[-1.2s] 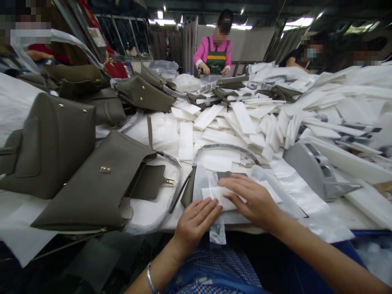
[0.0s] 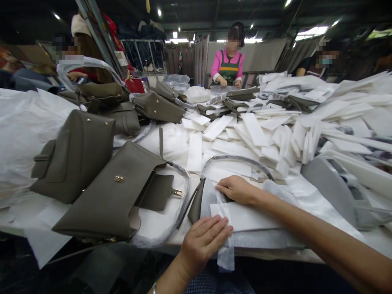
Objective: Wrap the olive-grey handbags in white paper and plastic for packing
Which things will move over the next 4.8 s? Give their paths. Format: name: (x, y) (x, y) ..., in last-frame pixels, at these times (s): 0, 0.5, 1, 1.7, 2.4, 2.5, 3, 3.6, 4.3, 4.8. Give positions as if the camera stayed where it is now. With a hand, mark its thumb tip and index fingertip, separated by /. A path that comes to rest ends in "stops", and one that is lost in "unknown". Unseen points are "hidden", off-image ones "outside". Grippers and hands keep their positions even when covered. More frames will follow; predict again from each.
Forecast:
translucent plastic strip: (225, 237) (227, 239) (229, 255) (230, 256) (227, 260) (229, 266) (240, 276) (223, 226) (223, 216) (223, 219)
left hand: (221, 237)/(232, 230) (219, 236)/(230, 227) (215, 233)/(231, 226) (226, 249)/(234, 230) (224, 243)/(234, 230) (223, 242)/(234, 229) (224, 240)/(234, 230) (221, 236)/(223, 227) (220, 237)/(228, 227) (219, 237)/(228, 228)
right hand: (216, 188)/(221, 196) (237, 230)/(225, 216) (238, 259)/(228, 257) (240, 260)/(232, 256) (235, 276)/(226, 274) (237, 282)/(228, 278) (252, 278)/(240, 283) (229, 215)/(225, 218) (247, 200)/(246, 199) unknown

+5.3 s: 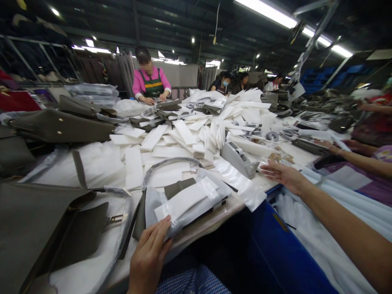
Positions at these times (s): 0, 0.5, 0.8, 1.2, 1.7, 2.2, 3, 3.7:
olive-grey handbag in white wrapping: (183, 201) (183, 202) (182, 200) (179, 202) (175, 208) (176, 208) (179, 205) (185, 202)
left hand: (167, 235)/(172, 222) (167, 235)/(171, 222) (167, 235)/(170, 222) (168, 234)/(170, 223) (164, 235)/(169, 223) (165, 235)/(170, 224) (166, 237)/(173, 225) (157, 229)/(164, 217)
right hand: (267, 161)/(264, 166) (266, 171)/(266, 174) (272, 179)/(266, 179) (198, 229)/(198, 229) (171, 214)/(174, 212) (163, 221)/(169, 204) (160, 205)/(159, 189) (215, 187)/(213, 179)

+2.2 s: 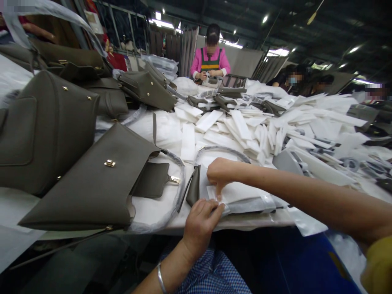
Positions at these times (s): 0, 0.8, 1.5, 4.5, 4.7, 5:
olive-grey handbag in white wrapping: (232, 194) (233, 193) (238, 193) (229, 185) stops
brown hang tag: hidden hidden hidden outside outside (347, 162)
left hand: (218, 212)/(225, 206) (219, 215)/(228, 208) (219, 204)/(224, 197) unknown
right hand: (213, 200)/(219, 187) (211, 185)/(209, 170) (272, 192)/(267, 183) outside outside (371, 159)/(341, 146)

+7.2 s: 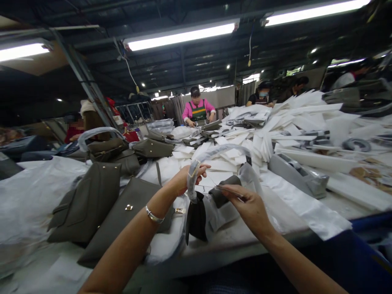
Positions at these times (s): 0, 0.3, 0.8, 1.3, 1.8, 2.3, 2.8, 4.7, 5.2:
brown hang tag: (225, 191) (202, 200) (184, 184) (182, 184) (186, 188) (183, 193) (196, 218) hidden hidden
left hand: (208, 169)/(210, 168) (183, 171)/(185, 172) (179, 187)/(176, 177) (180, 184)/(178, 172) (187, 188)/(182, 173) (177, 191)/(171, 183) (196, 240)/(201, 234) unknown
right hand: (223, 193)/(220, 189) (209, 204)/(203, 204) (188, 184)/(179, 169) (192, 187)/(172, 167) (190, 192)/(178, 164) (194, 186)/(190, 176) (199, 189)/(179, 181) (311, 130)/(310, 128) (314, 127)/(316, 130)

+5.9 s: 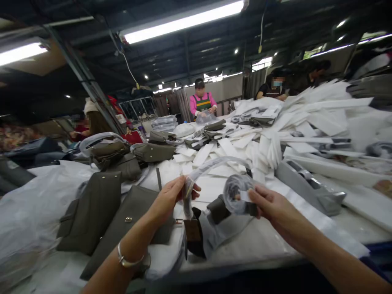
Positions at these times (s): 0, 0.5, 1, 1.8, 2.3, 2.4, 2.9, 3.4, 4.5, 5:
olive-grey handbag in white wrapping: (217, 220) (209, 231) (217, 235) (227, 224) (222, 222) (219, 223) (216, 239) (214, 247) (212, 254) (214, 250)
coiled strap in plastic: (239, 194) (201, 187) (210, 188) (211, 182) (209, 187) (208, 186) (216, 190) (224, 193) (229, 191) (229, 186)
white and brown paper band: hidden hidden hidden (252, 190) (249, 183) (252, 180) (234, 208) (223, 196) (212, 188) (216, 190)
left hand: (186, 176)/(197, 186) (197, 180)/(201, 177) (206, 186)/(210, 190) (205, 183)/(205, 181) (199, 186)/(203, 186) (200, 186)/(204, 187) (213, 192)/(213, 200) (214, 200)/(217, 191) (215, 203)/(216, 197) (208, 199)/(214, 186)
right hand: (248, 190)/(241, 197) (201, 189)/(200, 182) (207, 200)/(204, 188) (261, 195)/(257, 192) (257, 187)/(260, 186) (260, 187)/(263, 188) (242, 215)/(239, 219) (226, 205)/(218, 200) (224, 205)/(218, 202) (218, 196)/(222, 204)

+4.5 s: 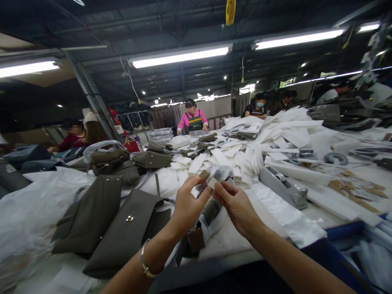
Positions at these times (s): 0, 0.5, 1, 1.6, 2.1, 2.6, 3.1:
olive-grey handbag in white wrapping: (208, 219) (209, 217) (214, 215) (217, 207) (218, 205) (213, 207) (208, 210)
coiled strap in plastic: (219, 177) (219, 175) (218, 175) (210, 175) (208, 176) (205, 177) (214, 177)
left hand: (210, 186)/(210, 183) (205, 185)/(209, 176) (203, 191)/(205, 174) (214, 184)/(203, 171) (213, 180)/(203, 172) (210, 181)/(202, 172) (211, 185)/(206, 173)
right hand: (216, 184)/(212, 186) (212, 181)/(215, 190) (214, 184)/(214, 187) (262, 178)/(261, 175) (306, 176)/(303, 183) unknown

